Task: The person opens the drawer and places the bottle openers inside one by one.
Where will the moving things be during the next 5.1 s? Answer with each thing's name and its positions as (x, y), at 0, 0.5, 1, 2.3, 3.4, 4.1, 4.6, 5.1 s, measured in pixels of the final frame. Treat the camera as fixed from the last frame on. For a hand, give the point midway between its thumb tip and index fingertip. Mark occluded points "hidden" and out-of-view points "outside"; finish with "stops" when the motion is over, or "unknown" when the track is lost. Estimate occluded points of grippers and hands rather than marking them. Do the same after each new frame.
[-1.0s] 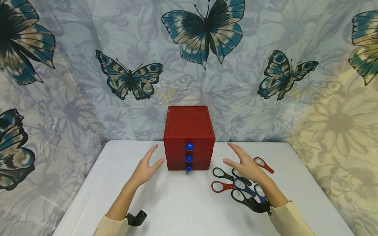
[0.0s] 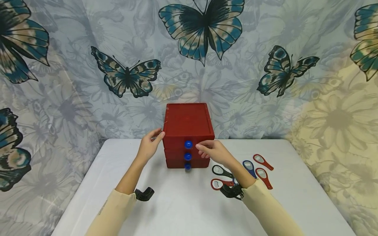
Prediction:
red top drawer with blue knob: (189, 142) (189, 142) (189, 143) (189, 182) stops
right hand: (201, 148) (192, 148) (192, 150) (192, 192) (259, 148) (273, 165) (272, 167) (272, 168)

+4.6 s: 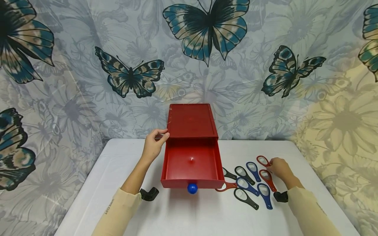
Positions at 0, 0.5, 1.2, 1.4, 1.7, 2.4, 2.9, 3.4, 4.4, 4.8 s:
red bottle opener: (266, 163) (267, 164) (255, 131) (245, 126) (231, 124) (192, 149) (182, 167) (181, 171) stops
right hand: (276, 169) (276, 170) (263, 136) (254, 131) (241, 129) (202, 153) (190, 170) (189, 174) (247, 151) (260, 161)

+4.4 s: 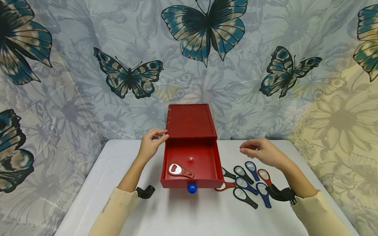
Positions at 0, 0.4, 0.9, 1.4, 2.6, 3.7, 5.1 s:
blue bottle opener: (264, 194) (264, 194) (264, 194) (264, 193) (265, 185) (221, 138) (187, 162)
right hand: (245, 151) (258, 161) (267, 189) (273, 200) (273, 190) (229, 143) (194, 163)

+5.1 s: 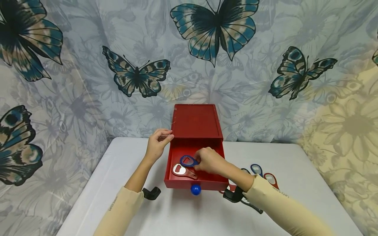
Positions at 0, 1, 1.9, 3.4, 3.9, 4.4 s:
red bottle opener: (272, 182) (272, 182) (272, 182) (275, 184) (273, 179) (269, 162)
right hand: (199, 165) (245, 147) (281, 179) (281, 190) (280, 185) (275, 168)

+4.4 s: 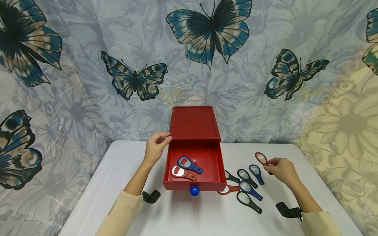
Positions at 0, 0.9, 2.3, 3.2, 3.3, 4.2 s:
red bottle opener: (265, 161) (249, 130) (213, 136) (199, 152) (199, 152) (198, 159)
right hand: (273, 168) (258, 135) (223, 141) (208, 157) (207, 157) (205, 163)

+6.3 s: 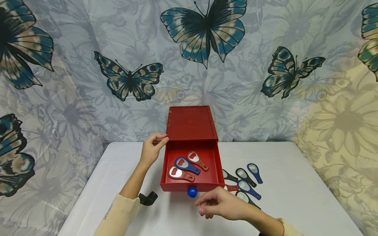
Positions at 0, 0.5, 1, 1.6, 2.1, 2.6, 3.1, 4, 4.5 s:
red top drawer with blue knob: (193, 186) (193, 186) (192, 186) (193, 183) (193, 169) (192, 154) (192, 146) stops
right hand: (201, 210) (195, 201) (195, 198) (195, 193) (196, 179) (196, 162) (195, 153) (195, 151) (197, 159)

